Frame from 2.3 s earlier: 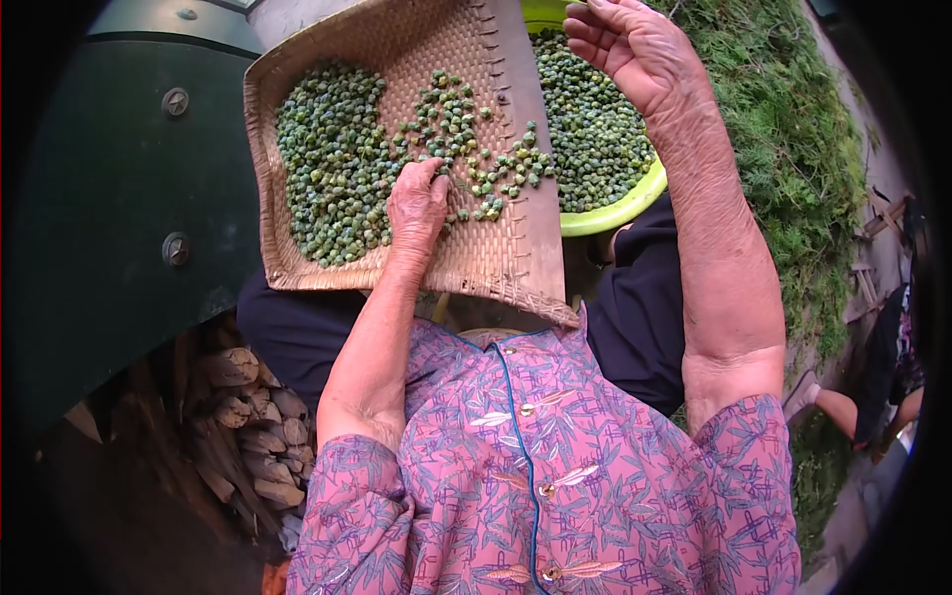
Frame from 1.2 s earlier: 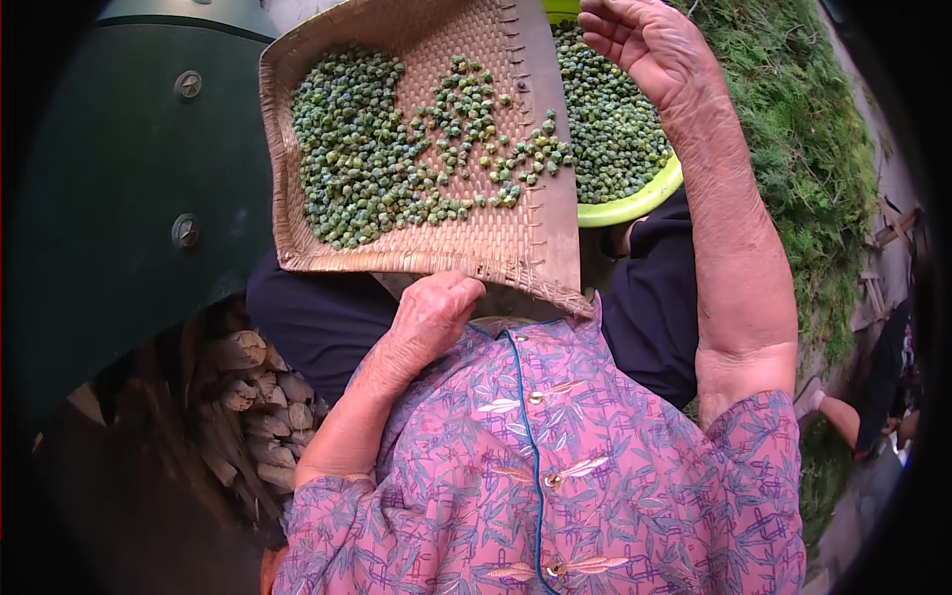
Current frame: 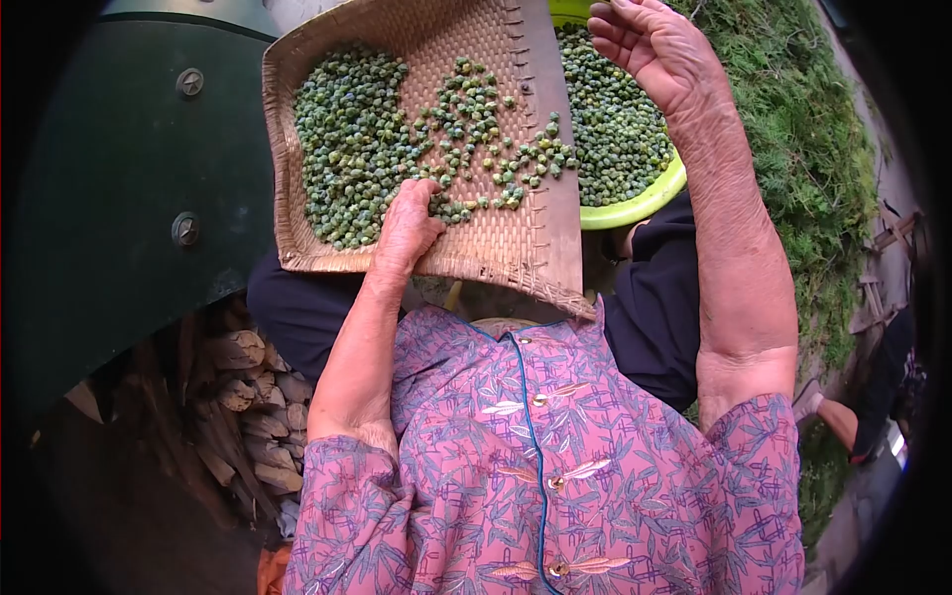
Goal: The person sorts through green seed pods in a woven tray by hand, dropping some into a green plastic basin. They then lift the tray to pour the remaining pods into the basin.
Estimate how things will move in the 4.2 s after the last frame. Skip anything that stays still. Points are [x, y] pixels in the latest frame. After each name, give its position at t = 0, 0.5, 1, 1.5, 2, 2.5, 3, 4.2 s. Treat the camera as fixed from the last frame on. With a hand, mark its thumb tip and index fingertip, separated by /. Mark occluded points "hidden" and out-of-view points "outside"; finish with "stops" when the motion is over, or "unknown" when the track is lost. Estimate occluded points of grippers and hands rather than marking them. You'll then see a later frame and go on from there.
small bunch of green seed pods: [535, 159] [535, 159] [535, 159] [532, 164] [514, 179] [514, 180] [515, 179] [506, 172]
left hand: [439, 227]/[437, 193] [438, 227]/[441, 188] [439, 229]/[453, 196] [500, 224]/[500, 179] [419, 234]/[416, 197] [383, 253]/[378, 226] [385, 245]/[382, 217] [436, 252]/[442, 253]

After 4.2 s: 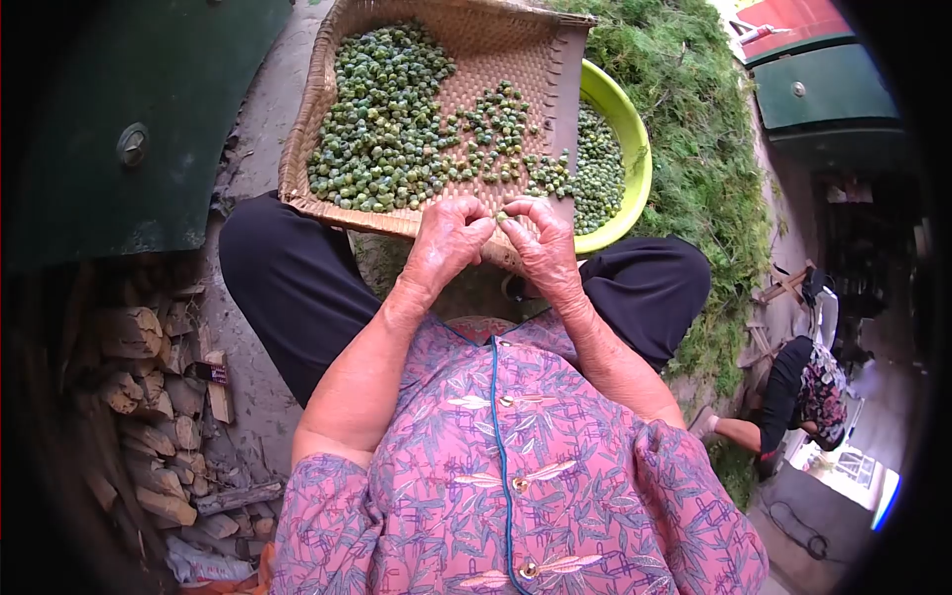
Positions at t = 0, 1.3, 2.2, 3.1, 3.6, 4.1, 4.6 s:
small bunch of green seed pods: [547, 176] [547, 176] [547, 166] [549, 159] [546, 163] [543, 166] [563, 199]
left hand: [492, 221]/[490, 226] [479, 284]/[468, 284] stops
right hand: [505, 225]/[508, 214] [571, 195]/[572, 182] [514, 191]/[521, 179] [514, 174]/[519, 164] [534, 162]/[548, 144] [514, 178]/[525, 161] [576, 186]/[580, 180]

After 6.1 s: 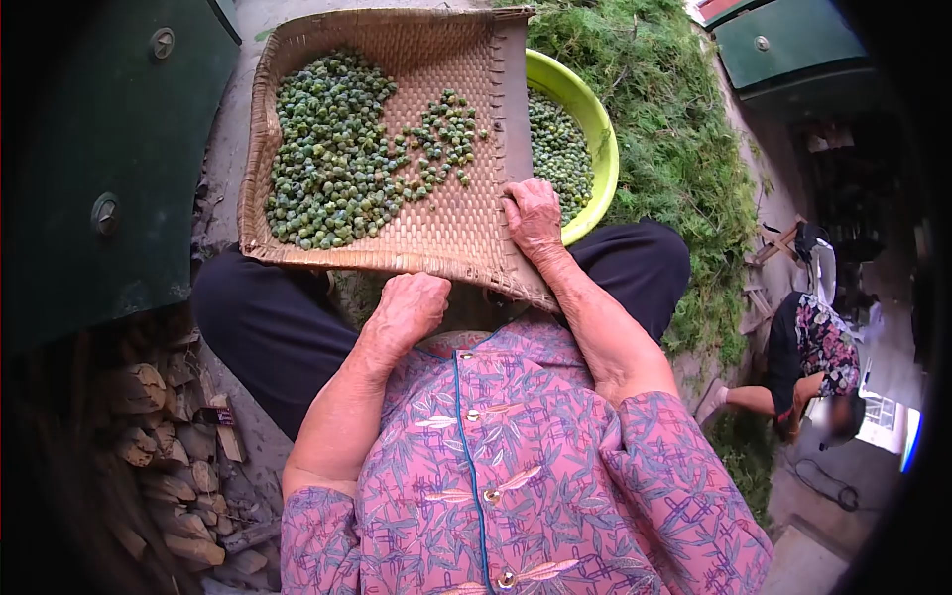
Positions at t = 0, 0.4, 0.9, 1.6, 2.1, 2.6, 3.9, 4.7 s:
loose cluster of green seed pods: [443, 132] [443, 132] [443, 132] [434, 156] [423, 171] [415, 177] stops
left hand: [444, 304]/[432, 299] [440, 297]/[429, 289] [307, 110]/[314, 106] [293, 74]/[300, 72] [303, 77]/[312, 74] [301, 74]/[310, 72] [310, 78]/[320, 75] [310, 78]/[320, 75]
right hand: [506, 204]/[508, 193] [537, 197]/[536, 186] [406, 209]/[391, 184] [417, 112]/[425, 97] [439, 199]/[442, 187] [384, 157]/[381, 137] [489, 132]/[489, 123] [473, 124]/[470, 111]

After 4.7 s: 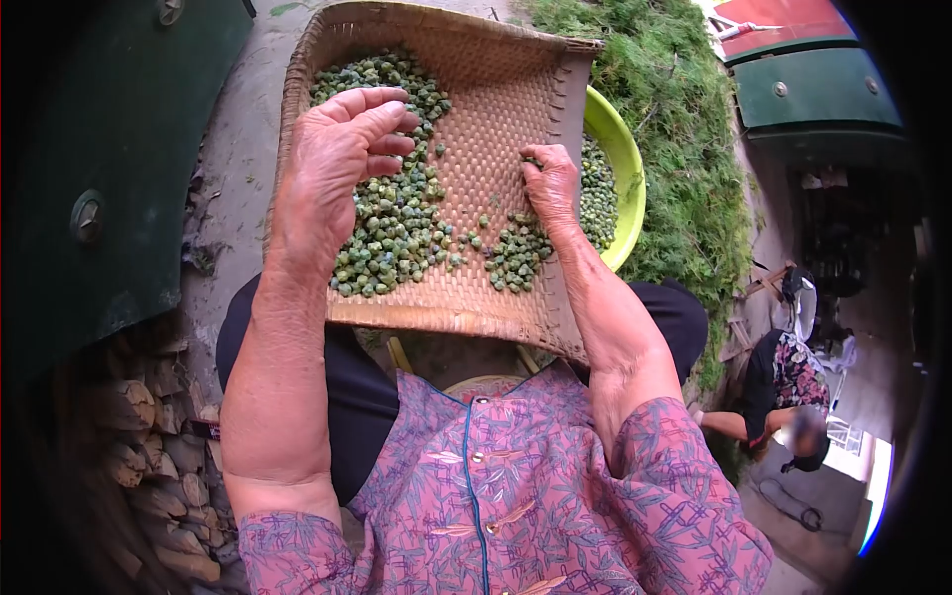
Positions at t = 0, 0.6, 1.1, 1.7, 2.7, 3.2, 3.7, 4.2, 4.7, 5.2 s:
few green seed pods: [531, 161] [554, 180] hidden hidden hidden hidden hidden hidden hidden hidden
right hand: [529, 164]/[528, 149] [553, 195]/[551, 177] [605, 202]/[599, 184] [491, 183]/[493, 175] [436, 189]/[435, 169] [596, 190]/[596, 182] [435, 149]/[437, 135] [458, 204]/[445, 189] [601, 218]/[599, 206] [487, 223]/[495, 213]

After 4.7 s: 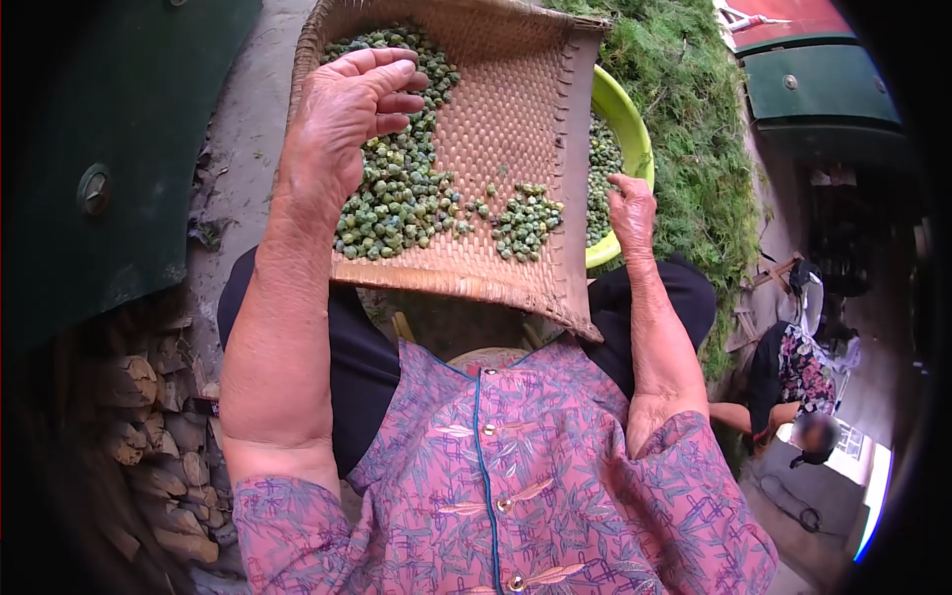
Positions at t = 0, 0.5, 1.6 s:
left hand: [404, 62]/[411, 60] [427, 80]/[428, 74] [478, 337]/[493, 329]
right hand: [609, 191]/[607, 179] [494, 190]/[503, 181] [605, 203]/[610, 189]

